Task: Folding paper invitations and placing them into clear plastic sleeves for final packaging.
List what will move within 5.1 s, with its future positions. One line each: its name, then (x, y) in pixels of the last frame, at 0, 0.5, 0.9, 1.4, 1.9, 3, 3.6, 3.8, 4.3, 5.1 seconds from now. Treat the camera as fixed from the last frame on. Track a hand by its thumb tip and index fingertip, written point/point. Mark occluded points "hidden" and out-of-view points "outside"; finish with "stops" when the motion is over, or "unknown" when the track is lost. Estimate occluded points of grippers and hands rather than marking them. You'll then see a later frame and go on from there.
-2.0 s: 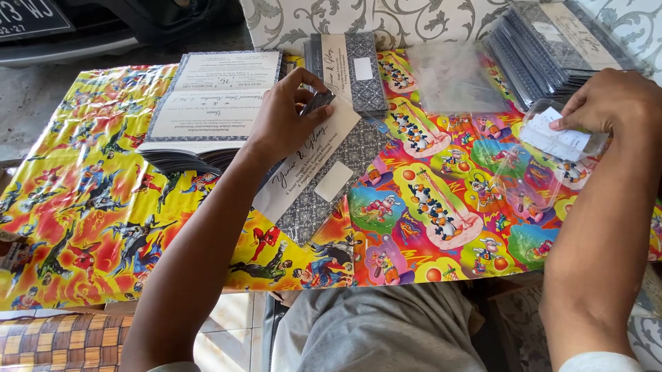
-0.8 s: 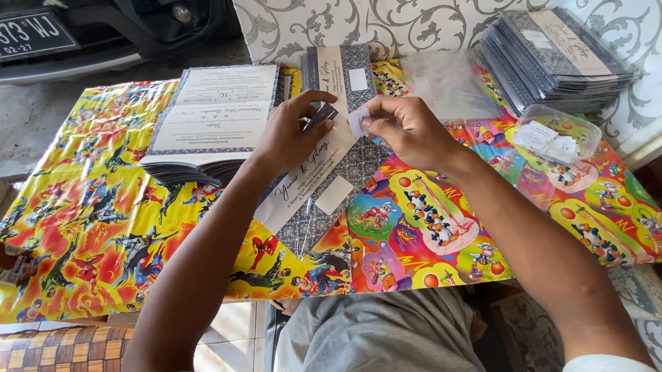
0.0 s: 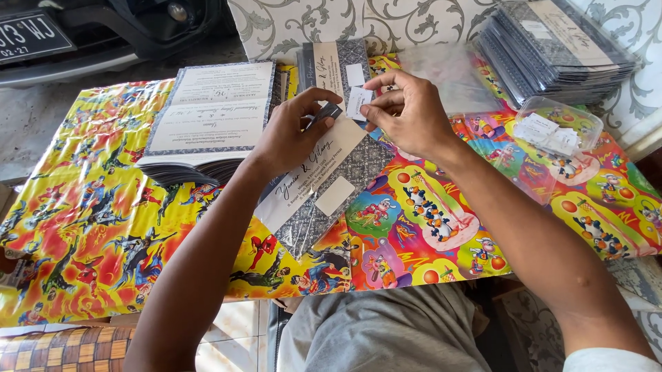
folded invitation in clear plastic sleeve: (316, 182) (317, 183) (321, 178) (347, 165) (368, 190) (369, 194) (370, 195) (369, 196) (370, 196) (374, 194)
small white paper label: (359, 102) (360, 102) (351, 155) (353, 215) (380, 232) (386, 230) (387, 231) (387, 232) (389, 233) (397, 228)
left hand: (328, 118)/(338, 99) (330, 116)/(343, 102) (322, 111)/(332, 94) (318, 96)/(305, 78) (323, 134)/(321, 100) (328, 140)/(328, 139) (320, 142)/(324, 144) (321, 143)/(323, 148) (319, 145)/(323, 149) (317, 148)/(329, 138)
right hand: (364, 109)/(365, 87) (361, 110)/(364, 90) (359, 109)/(357, 115) (375, 108)/(372, 82) (375, 134)/(370, 117) (377, 130)/(371, 122) (373, 136)/(372, 134) (375, 136)/(374, 135) (379, 138)/(378, 136) (380, 136)/(376, 133)

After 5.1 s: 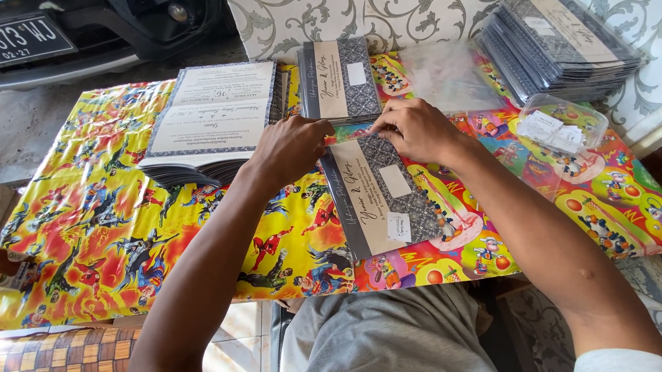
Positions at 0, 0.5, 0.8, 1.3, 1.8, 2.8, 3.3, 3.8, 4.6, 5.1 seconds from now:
left hand: (319, 148)/(330, 137) (322, 147)/(332, 140) (322, 148)/(332, 146) (323, 149)/(332, 149) (321, 149)/(329, 148) (320, 156)/(323, 152) (319, 162)/(325, 158) (316, 165)/(323, 162) (314, 170)/(323, 164) (312, 182)/(329, 163)
right hand: (382, 135)/(378, 132) (383, 135)/(378, 133) (382, 135)/(378, 134) (382, 135)/(377, 133) (381, 132)/(379, 135) (384, 134)/(384, 136) (390, 135)/(385, 139) (391, 141)/(386, 143) (396, 147)/(388, 148) (410, 154)/(396, 155)

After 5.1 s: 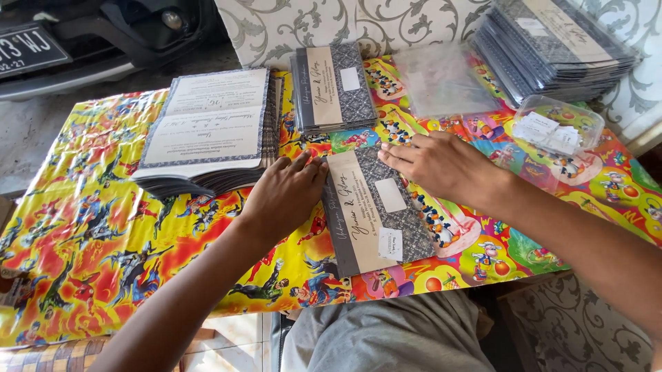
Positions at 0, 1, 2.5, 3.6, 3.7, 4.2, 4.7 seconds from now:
small white paper label: (390, 244) (377, 238) stops
left hand: (307, 190)/(324, 170) (305, 176)/(333, 158) (320, 177)/(331, 163) (316, 175)/(332, 161) stops
right hand: (405, 159)/(391, 160) (344, 147)/(349, 146) (353, 145)/(382, 146) (354, 126)/(393, 132) (340, 131)/(378, 137) (340, 146)/(374, 151) (327, 138)/(366, 143)

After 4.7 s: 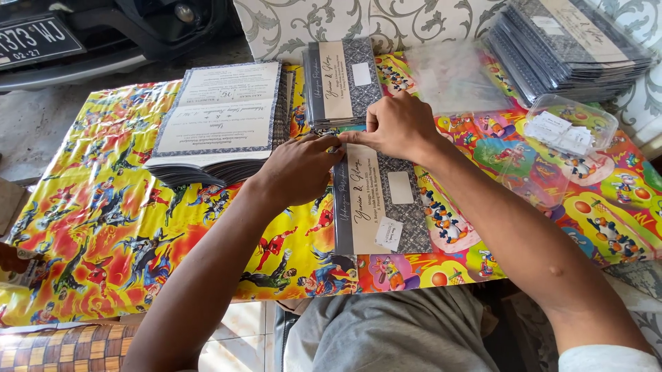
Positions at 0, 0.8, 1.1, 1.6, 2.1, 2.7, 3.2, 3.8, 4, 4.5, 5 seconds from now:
right hand: (339, 132)/(377, 138) (351, 143)/(377, 140) (359, 145)/(390, 140) (370, 148)/(404, 140) (377, 149)/(409, 140) (393, 151)/(426, 137) (414, 152)/(440, 140) (366, 133)/(403, 137) (353, 145)/(382, 140) (353, 148)/(382, 146) (403, 155)/(434, 141)

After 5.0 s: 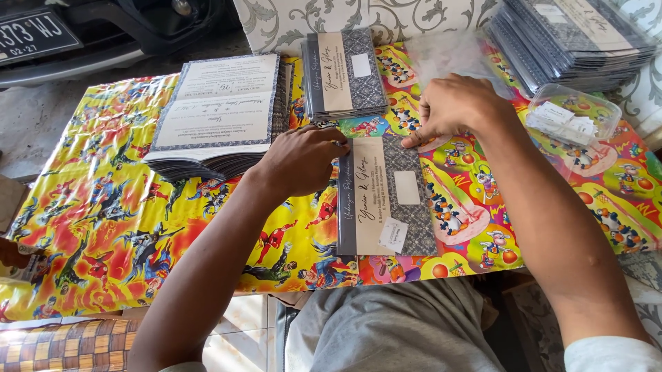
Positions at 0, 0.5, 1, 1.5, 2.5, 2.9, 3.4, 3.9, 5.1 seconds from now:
folded invitation in clear plastic sleeve: (385, 194) (390, 193) (384, 201) (334, 58) (339, 61) (337, 57) (339, 66) (342, 69) (350, 62)
small white paper label: (394, 235) (394, 236) (390, 247) (347, 121) (343, 128) (342, 109) (350, 101) stops
left hand: (324, 161)/(347, 153) (327, 175)/(349, 153) (353, 150)/(352, 104) (317, 92)/(315, 72) (311, 111)/(302, 76) (304, 96)/(279, 68) (331, 129)/(304, 72) (327, 134)/(330, 107) (288, 156)/(278, 138)
right hand: (403, 147)/(435, 133) (406, 152)/(416, 134) (403, 146)/(405, 131) (402, 54)/(407, 16) (361, 135)/(379, 135) (358, 125)/(366, 78) (367, 108)/(379, 72) (365, 107)/(373, 93) (371, 99)/(382, 85)

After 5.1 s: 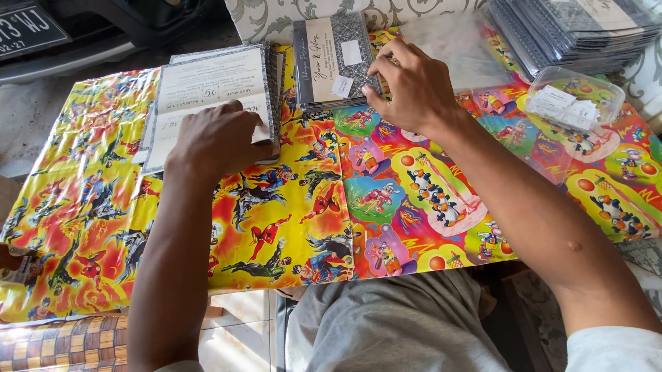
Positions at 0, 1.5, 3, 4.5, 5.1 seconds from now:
paper invitation with patterned border: (210, 101) (246, 137) (318, 56) (335, 125) (339, 126)
left hand: (278, 149)/(268, 131) (264, 56)/(205, 5) (251, 67)/(268, 65) (304, 144)/(285, 108) (306, 148)/(291, 113)
right hand: (363, 87)/(374, 72) (336, 125)/(321, 95) (393, 85)/(388, 76) (302, 182)/(327, 165) (298, 191)/(324, 165)

